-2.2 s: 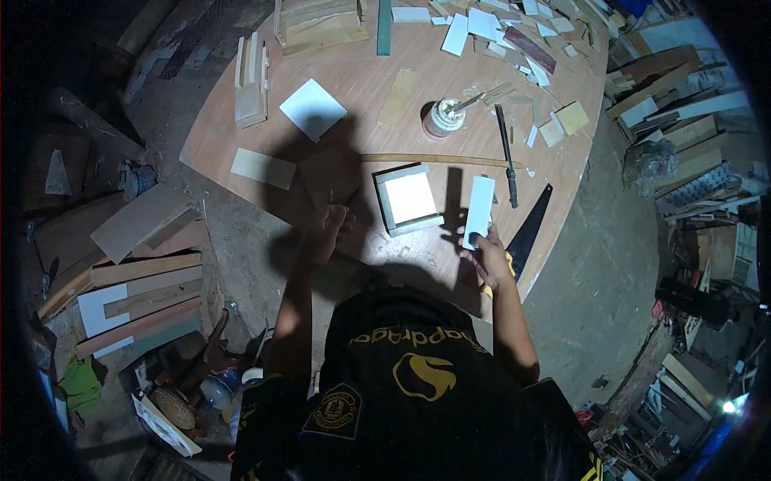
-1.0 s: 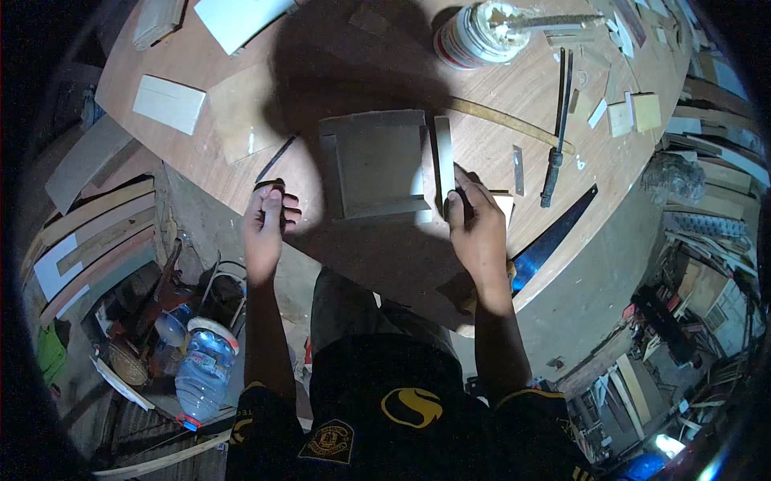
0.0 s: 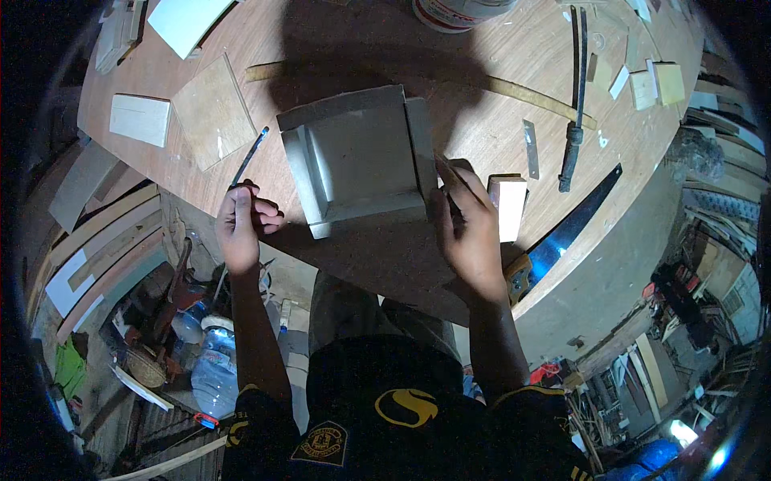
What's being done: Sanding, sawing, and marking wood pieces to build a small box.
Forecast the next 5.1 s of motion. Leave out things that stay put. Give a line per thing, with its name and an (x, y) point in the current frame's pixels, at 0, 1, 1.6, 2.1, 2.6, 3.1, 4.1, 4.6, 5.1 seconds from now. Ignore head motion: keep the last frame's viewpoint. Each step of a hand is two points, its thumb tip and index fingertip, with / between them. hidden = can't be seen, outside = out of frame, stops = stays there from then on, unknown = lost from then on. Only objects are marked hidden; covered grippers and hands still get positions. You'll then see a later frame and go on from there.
white rectangular wood strip: (422, 153) (418, 150) (418, 144) (417, 139) (417, 138) (417, 140) (425, 159) stops
dark marking pen: (248, 159) (243, 160) (235, 168) (230, 177) (231, 179) (232, 178) (256, 153) stops
left hand: (241, 189)/(256, 191) (236, 191)/(251, 191) (230, 188)/(243, 196) (226, 190)/(238, 205) (226, 189)/(238, 205) (227, 189)/(242, 204) (245, 179)/(258, 185) (244, 183)/(232, 170) (248, 180)/(241, 179)
right hand: (444, 203)/(443, 176) (439, 197)/(439, 166) (434, 199)/(433, 164) (429, 204)/(427, 166) (429, 204)/(428, 167) (431, 204)/(428, 166) (565, 218)/(563, 193) (539, 246)/(536, 220) (516, 230)/(500, 206)

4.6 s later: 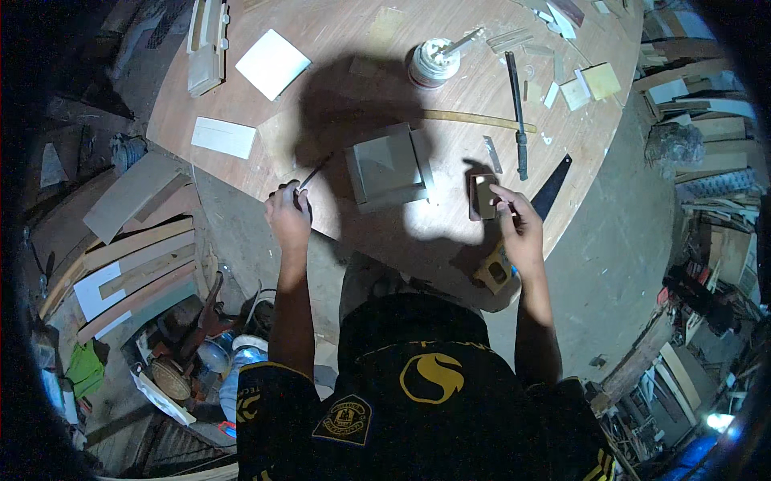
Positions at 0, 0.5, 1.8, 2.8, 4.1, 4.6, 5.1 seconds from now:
dark marking pen: (313, 173) (314, 173) (462, 170) (461, 184) (456, 190) stops
left hand: (303, 192)/(294, 183) (306, 191)/(300, 190) (447, 209)/(429, 218) (445, 215)/(431, 220) (444, 217)/(427, 221) stops
right hand: (501, 204)/(496, 188) (480, 190)/(468, 178) (456, 174)/(460, 164) (448, 190)/(450, 179) (446, 193)/(445, 187) stops

